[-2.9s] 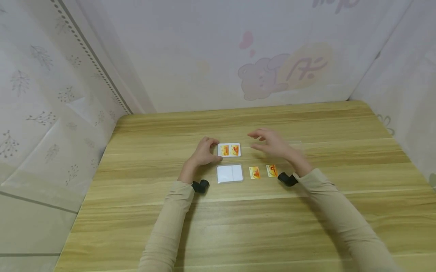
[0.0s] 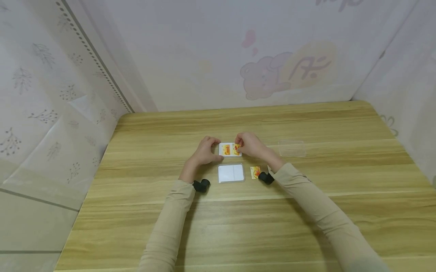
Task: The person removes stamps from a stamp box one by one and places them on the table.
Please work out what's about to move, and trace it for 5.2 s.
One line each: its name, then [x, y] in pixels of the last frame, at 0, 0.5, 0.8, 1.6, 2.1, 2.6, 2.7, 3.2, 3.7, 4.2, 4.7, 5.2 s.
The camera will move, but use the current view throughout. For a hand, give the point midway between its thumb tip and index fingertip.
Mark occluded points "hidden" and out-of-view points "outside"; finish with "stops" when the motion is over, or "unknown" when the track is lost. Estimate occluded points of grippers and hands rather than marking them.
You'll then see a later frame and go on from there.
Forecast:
yellow and red stamp: [237, 150] [236, 148] [238, 147] [247, 147] [255, 146] [262, 145] [263, 145] [268, 146] stops
right hand: [232, 148] [232, 143] [232, 142] [241, 142] [249, 140] [256, 140] [258, 140] [263, 140] [266, 141] [264, 142] [265, 143] [259, 141]

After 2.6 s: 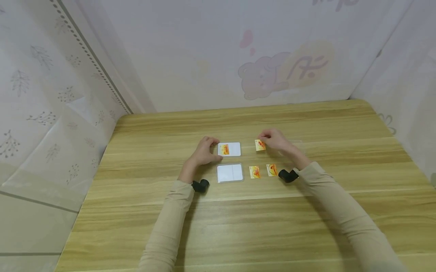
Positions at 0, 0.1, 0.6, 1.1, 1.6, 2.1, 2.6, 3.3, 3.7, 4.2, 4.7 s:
yellow and red stamp: [260, 145] [262, 145] [267, 146] [269, 147] [267, 148] stops
right hand: [255, 139] [256, 140] [261, 140] [264, 141] [262, 142] [263, 142] [258, 140] [242, 141] [233, 142] [226, 144] [222, 146]

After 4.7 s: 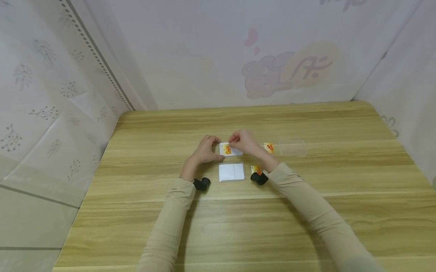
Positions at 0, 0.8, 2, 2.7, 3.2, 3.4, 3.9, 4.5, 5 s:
yellow and red stamp: [227, 150] [227, 149] [226, 149] [235, 146] [240, 144] [242, 144] [250, 145] [254, 148] [255, 149]
right hand: [224, 145] [221, 147] [223, 145] [230, 141] [236, 139] [238, 138] [245, 139] [249, 142] [252, 143]

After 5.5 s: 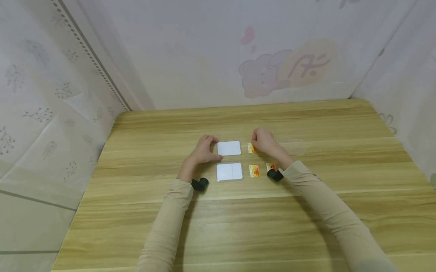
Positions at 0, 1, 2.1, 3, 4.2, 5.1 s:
left hand: [215, 150] [219, 141] [244, 130] [261, 131] [276, 139] [279, 143]
right hand: [249, 142] [255, 137] [277, 132] [292, 133] [297, 140] [295, 143]

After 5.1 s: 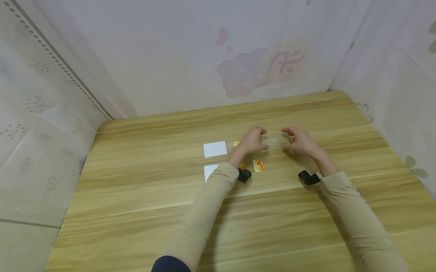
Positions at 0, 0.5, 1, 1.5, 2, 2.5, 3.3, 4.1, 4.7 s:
clear plastic box lid: [275, 142] [275, 142] [275, 142] [276, 142] [277, 141] [278, 140] [271, 138] [259, 137] [249, 138]
left hand: [263, 140] [265, 140] [264, 141] [262, 144] [265, 143] [265, 139] [259, 137] [247, 138] [238, 139]
right hand: [278, 139] [278, 139] [279, 140] [279, 140] [280, 141] [282, 139] [276, 137] [265, 137] [255, 137]

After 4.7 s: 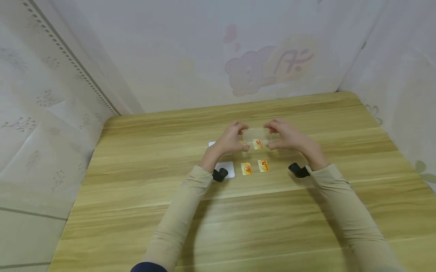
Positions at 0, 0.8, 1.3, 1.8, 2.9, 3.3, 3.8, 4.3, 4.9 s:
clear plastic box lid: [255, 138] [246, 139] [240, 139] [233, 140] [222, 143] [220, 145] stops
left hand: [243, 138] [233, 140] [227, 140] [222, 141] [210, 144] [208, 146] [207, 148] stops
right hand: [261, 137] [251, 138] [244, 138] [239, 139] [226, 142] [223, 144] [222, 145] stops

